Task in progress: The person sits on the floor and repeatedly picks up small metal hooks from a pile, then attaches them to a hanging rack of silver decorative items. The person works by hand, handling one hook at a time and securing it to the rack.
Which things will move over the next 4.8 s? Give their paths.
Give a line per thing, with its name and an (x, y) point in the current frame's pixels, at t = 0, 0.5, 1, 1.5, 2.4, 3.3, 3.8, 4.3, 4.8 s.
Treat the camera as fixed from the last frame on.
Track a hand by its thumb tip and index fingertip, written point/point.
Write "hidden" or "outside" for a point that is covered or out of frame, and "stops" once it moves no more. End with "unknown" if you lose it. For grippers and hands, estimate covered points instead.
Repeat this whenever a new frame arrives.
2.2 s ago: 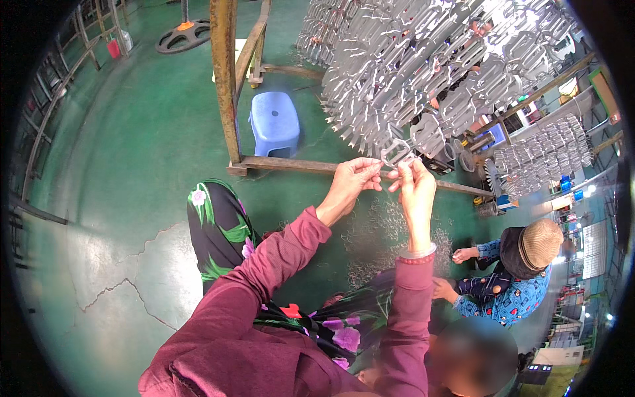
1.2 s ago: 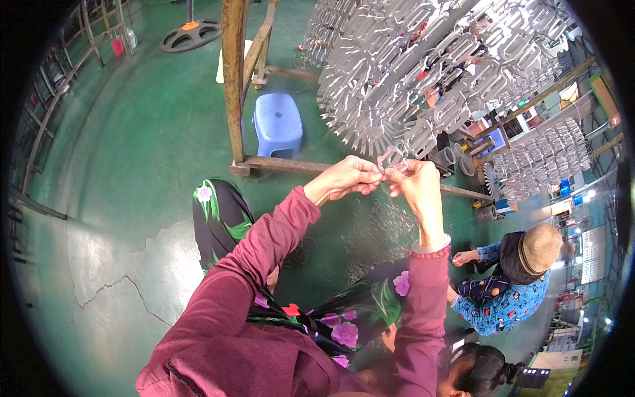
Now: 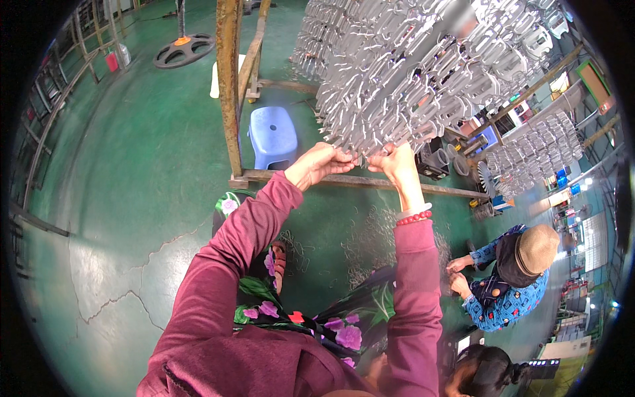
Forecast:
hanging rack of silver buckles: (412, 67) (411, 75) (418, 64) (425, 40) (404, 81) (415, 70) (415, 32) (424, 2) (582, 75)
chain of linked silver buckles: (451, 104) (455, 107) (442, 109) (440, 100) hidden hidden hidden (398, 101) (432, 121)
left hand: (349, 156)/(355, 155) (351, 158)/(356, 157) (347, 157)/(352, 159) (342, 157)/(344, 152) (337, 156)/(340, 137) (333, 152)/(343, 131) (327, 149)/(329, 129) (317, 146)/(319, 130) (507, 83)/(483, 78)
right hand: (371, 160)/(379, 141) (371, 160)/(377, 144) (369, 156)/(370, 155) (372, 154)/(374, 153) (382, 157)/(381, 158) (375, 162)/(376, 165) (376, 169)/(377, 169) (371, 165)/(371, 166) (387, 191)/(390, 190)

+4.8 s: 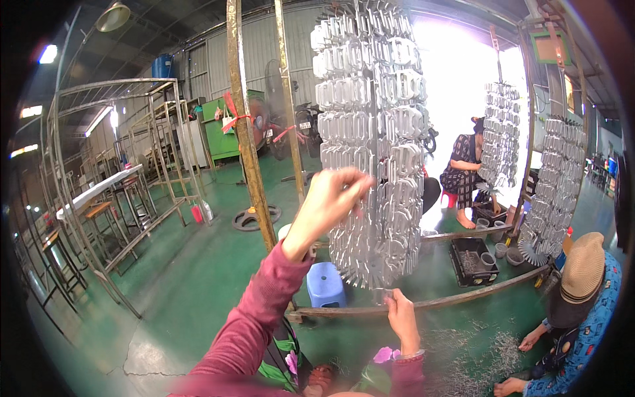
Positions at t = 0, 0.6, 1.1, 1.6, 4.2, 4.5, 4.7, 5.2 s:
chain of linked silver buckles: (377, 233) (385, 224) (387, 228) (386, 317) (471, 360) (471, 355) (475, 363) (472, 355)
left hand: (370, 183)/(368, 189) (392, 151)/(386, 155) (376, 145)/(376, 149) (427, 265)/(417, 269) (385, 369)/(383, 368) (380, 373)/(379, 373) (381, 373)/(380, 372) (393, 358)/(393, 356)
right hand: (387, 299)/(391, 299) (424, 230)/(432, 220) (404, 133)/(417, 136) (423, 280)/(432, 286) (511, 356)/(517, 350) (507, 350)/(518, 341) (511, 360)/(517, 355) (507, 354)/(512, 349)

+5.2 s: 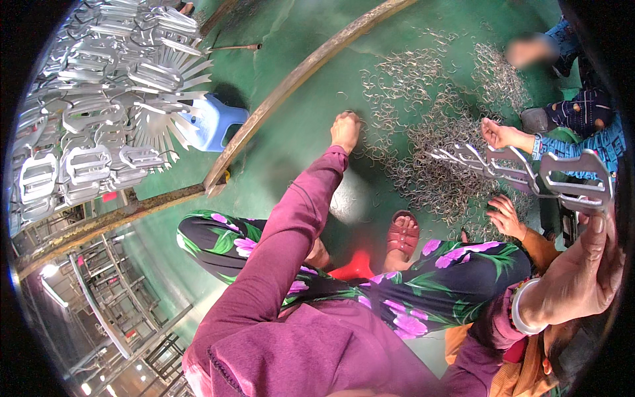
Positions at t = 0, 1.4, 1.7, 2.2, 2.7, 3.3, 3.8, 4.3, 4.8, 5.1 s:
chain of linked silver buckles: (516, 169) (480, 156) (434, 179) (393, 200) (240, 270) (119, 309) hidden hidden hidden hidden
small metal hook: hidden (375, 100) (339, 101) (336, 137) (138, 155) hidden hidden hidden hidden hidden
left hand: (359, 124)/(357, 120) (370, 101)/(371, 101) (339, 118)/(336, 113) (333, 222)/(329, 152) (179, 206)/(157, 184) (41, 251)/(31, 238) unknown
right hand: (594, 216)/(600, 200) (556, 140)/(584, 100) unknown

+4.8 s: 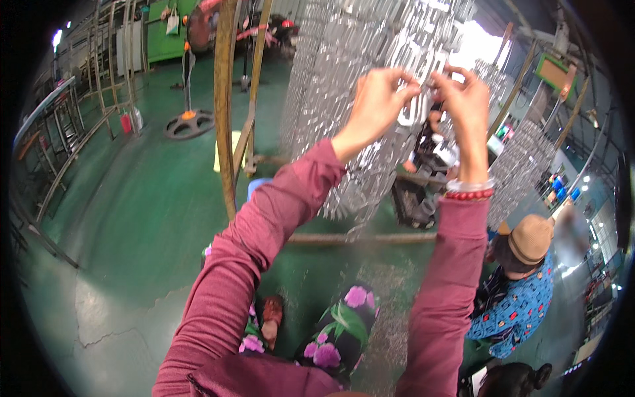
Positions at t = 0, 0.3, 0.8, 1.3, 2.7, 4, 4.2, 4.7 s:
chain of linked silver buckles: (389, 164) (377, 171) (387, 172) (389, 179) (392, 157) (382, 175) (378, 179) (367, 203)
left hand: (416, 88)/(413, 84) (409, 86)/(410, 83) (419, 99)/(423, 90) (386, 120)/(392, 99) (279, 214)/(282, 210) (301, 188)/(303, 173) (269, 217)/(271, 208) (298, 264)/(295, 264)
right hand: (433, 75)/(443, 68) (396, 194)/(403, 175) (362, 223)/(364, 224) (355, 210)/(355, 216) (356, 225)/(359, 226) (348, 215)/(349, 219) (344, 213)/(346, 218) (350, 214)/(351, 214)

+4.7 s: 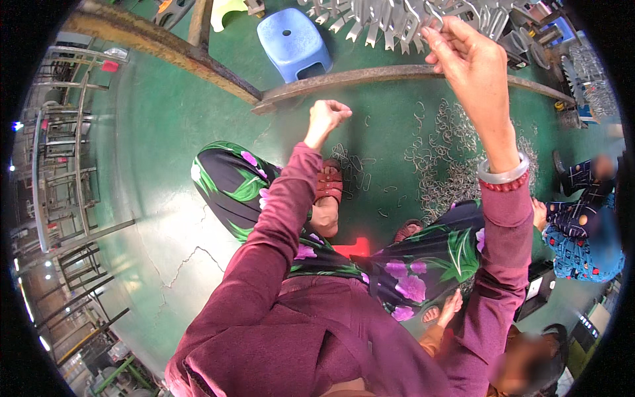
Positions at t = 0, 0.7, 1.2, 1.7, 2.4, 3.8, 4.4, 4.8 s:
chain of linked silver buckles: (461, 15) hidden hidden (456, 19) (446, 20) outside hidden hidden
small metal hook: hidden hidden hidden hidden (428, 109) (431, 72) (382, 34) hidden
left hand: (348, 113)/(345, 112) (395, 134)/(400, 127) (406, 133)/(417, 125) (426, 123)/(431, 119) (425, 110)/(426, 111) (432, 77)/(434, 81) (358, 33)/(371, 35) (371, 31)/(381, 34)
right hand: (426, 35)/(427, 34) (429, 45)/(440, 49) (441, 39)/(450, 42) (451, 44)/(458, 46) (450, 45)/(449, 48) (441, 72)/(445, 74) (410, 28)/(415, 24) (406, 30)/(404, 6)

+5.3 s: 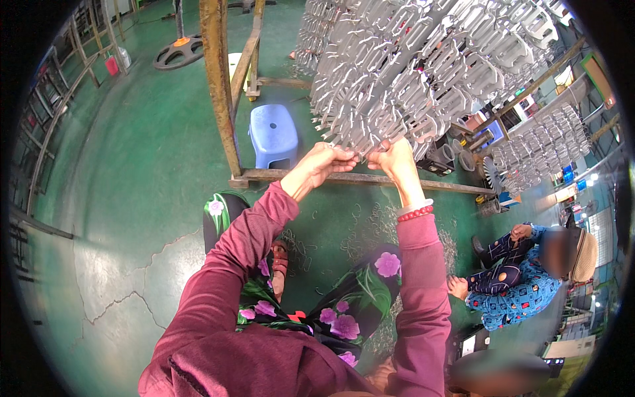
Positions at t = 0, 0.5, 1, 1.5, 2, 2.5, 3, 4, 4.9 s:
hanging rack of silver buckles: (407, 69) (401, 73) (415, 44) (415, 22) (395, 58) (394, 56) (433, 13) outside (512, 4)
chain of linked silver buckles: (451, 99) (445, 103) (439, 101) hidden hidden hidden hidden hidden hidden
left hand: (350, 153)/(353, 155) (349, 153)/(352, 155) (349, 154)/(352, 150) (348, 155)/(351, 144) (343, 151)/(342, 128) (341, 148)/(340, 124) (344, 144)/(347, 122) (334, 142)/(337, 119) unknown
right hand: (370, 156)/(374, 136) (370, 153)/(371, 149) (370, 150)/(371, 156) (417, 122)/(422, 115) (450, 166)/(443, 159) (394, 164)/(390, 151) (389, 151)/(380, 143) (397, 188)/(394, 177) (394, 172)/(392, 163)

